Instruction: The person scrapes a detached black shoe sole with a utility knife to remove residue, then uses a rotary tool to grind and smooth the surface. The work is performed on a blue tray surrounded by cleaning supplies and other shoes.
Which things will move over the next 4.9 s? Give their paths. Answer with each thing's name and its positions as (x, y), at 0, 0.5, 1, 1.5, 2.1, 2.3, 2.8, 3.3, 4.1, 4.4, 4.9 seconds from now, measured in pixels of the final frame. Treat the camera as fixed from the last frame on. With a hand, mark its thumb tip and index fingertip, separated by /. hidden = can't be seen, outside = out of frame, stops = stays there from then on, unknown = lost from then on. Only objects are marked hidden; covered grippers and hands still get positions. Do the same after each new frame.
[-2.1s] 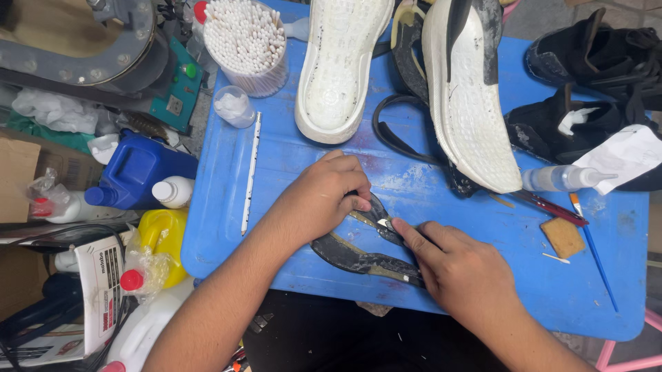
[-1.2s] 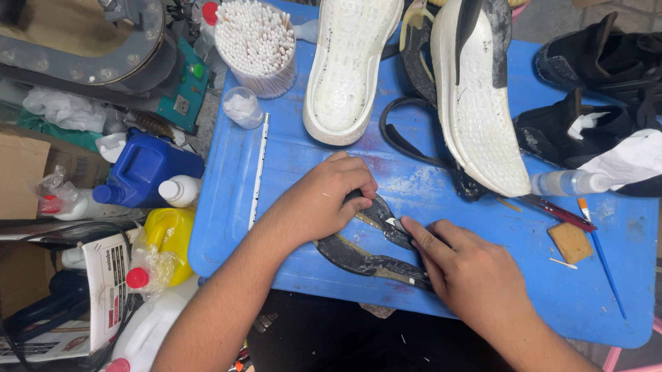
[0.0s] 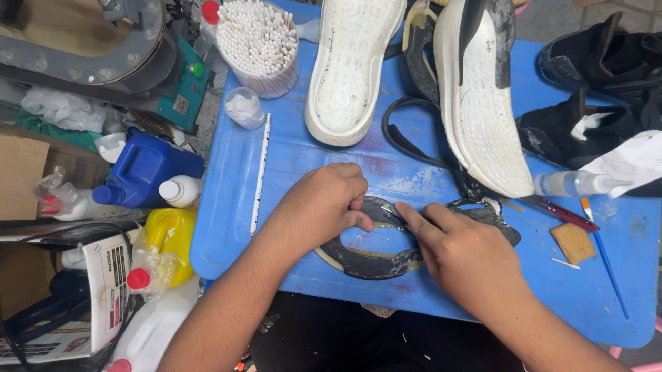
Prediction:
black cut-out rubber shoe sole: (405, 258) (407, 257) (413, 257) (409, 257) (409, 257) (409, 258) (412, 258) (419, 263) (413, 265) stops
dark utility knife with silver blade: (405, 220) (407, 223) (422, 227) (417, 228) (411, 220) (417, 227) (416, 222) (425, 228) (437, 235) (422, 232) (417, 231)
left hand: (373, 231)/(351, 206) (367, 230)/(343, 205) (369, 230)/(345, 205) (366, 230)/(352, 196) (362, 233)/(353, 198) (363, 233)/(352, 199) (364, 233)/(353, 198) (368, 226)/(364, 196) stops
right hand: (419, 238)/(398, 204) (426, 242)/(399, 203) (425, 245)/(416, 212) (420, 244)/(408, 212) (416, 234)/(399, 211) (420, 241)/(407, 218) (424, 236)/(410, 215) (429, 240)/(421, 215) (472, 273)/(434, 212) (452, 272)/(421, 213) (430, 262)/(415, 215)

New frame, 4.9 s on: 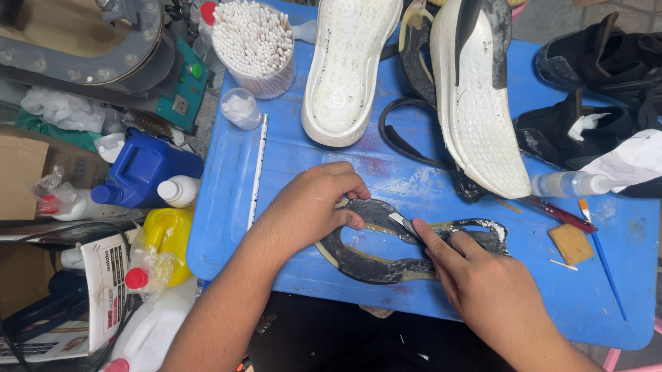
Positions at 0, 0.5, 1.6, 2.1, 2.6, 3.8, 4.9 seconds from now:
dark utility knife with silver blade: (414, 231) (411, 229) (403, 220) (400, 218) (393, 213) (387, 209) (387, 209)
left hand: (363, 228)/(363, 198) (363, 228)/(364, 197) (360, 225)/(356, 186) (363, 226)/(353, 187) (348, 226)/(340, 202) (347, 228)/(324, 217) (350, 227)/(317, 222)
right hand: (427, 262)/(412, 216) (431, 261)/(409, 212) (426, 247)/(397, 206) (424, 245)/(395, 204) (422, 240)/(389, 199) (417, 233)/(379, 195) (420, 233)/(382, 197)

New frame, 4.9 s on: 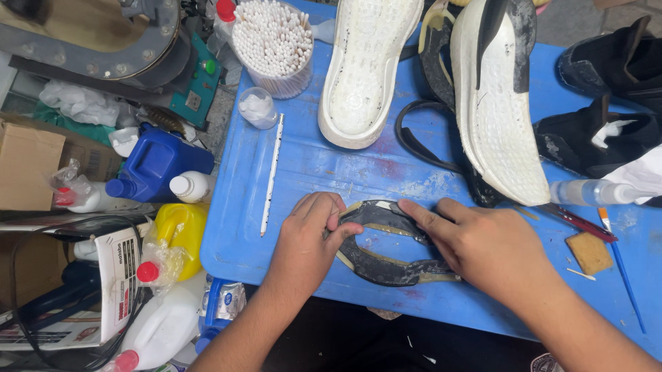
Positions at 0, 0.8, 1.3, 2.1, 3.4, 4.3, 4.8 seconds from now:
dark utility knife with silver blade: (401, 212) (400, 214) (422, 224) (413, 218) (412, 219) (425, 233) (425, 233)
left hand: (362, 229)/(331, 223) (363, 231)/(340, 217) (364, 231)/(332, 229) (360, 232)/(326, 235) (362, 231)/(337, 213) (368, 229)/(354, 202) (367, 228)/(354, 201)
right hand: (433, 237)/(397, 200) (426, 237)/(393, 200) (444, 254)/(420, 210) (437, 244)/(408, 205) (427, 237)/(402, 202) (442, 260)/(424, 215) (440, 263)/(425, 215)

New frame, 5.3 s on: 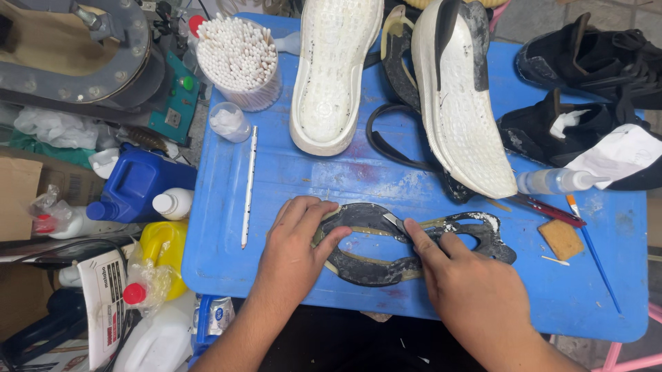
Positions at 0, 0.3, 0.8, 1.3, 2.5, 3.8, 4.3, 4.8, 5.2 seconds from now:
dark utility knife with silver blade: (407, 232) (406, 231) (395, 221) (377, 212) (412, 195) (417, 245) (411, 243) stops
left hand: (350, 233)/(333, 206) (349, 233)/(332, 206) (349, 232)/(334, 205) (351, 233)/(317, 207) (358, 193)/(348, 193) (362, 244)/(364, 205) stops
right hand: (424, 261)/(404, 214) (425, 261)/(406, 216) (416, 245)/(393, 207) (408, 234)/(369, 199) (415, 211)/(409, 177) (425, 261)/(404, 228) (424, 261)/(399, 222) (414, 256)/(392, 223) (419, 252)/(395, 223)

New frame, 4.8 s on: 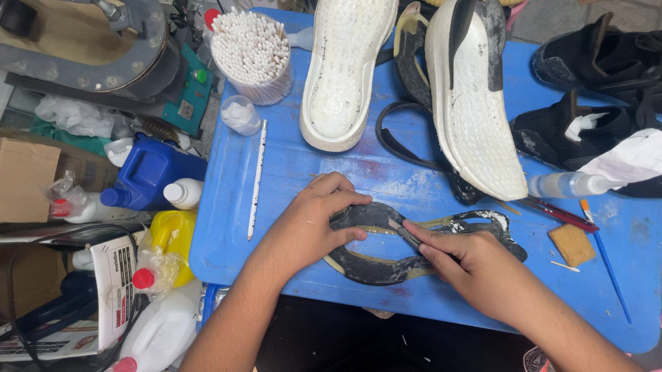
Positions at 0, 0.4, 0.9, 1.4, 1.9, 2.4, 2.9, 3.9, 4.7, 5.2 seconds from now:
black cut-out rubber shoe sole: (416, 262) (415, 262) (412, 263) (411, 268) (398, 281) (397, 281) (393, 285) (411, 246) (418, 225) (418, 223)
dark utility knife with silver blade: (413, 239) (415, 239) (412, 237) (412, 239) (405, 237) (399, 230) (402, 232) (372, 266) (388, 263) (374, 256)
left hand: (364, 241)/(371, 201) (366, 242)/(371, 200) (366, 242)/(372, 202) (364, 244)/(373, 202) (363, 232)/(370, 195) (363, 232)/(368, 198) (335, 227)/(338, 194) (332, 208)/(329, 195) (331, 226)/(331, 202) (331, 223)/(332, 201)
right hand: (418, 254)/(398, 220) (423, 251)/(400, 221) (419, 245)/(396, 220) (421, 258)/(403, 223) (438, 265)/(396, 223) (422, 254)/(391, 216) (419, 252)/(389, 215) (395, 293)/(366, 253) (414, 289)/(381, 250) (402, 284)/(368, 243)

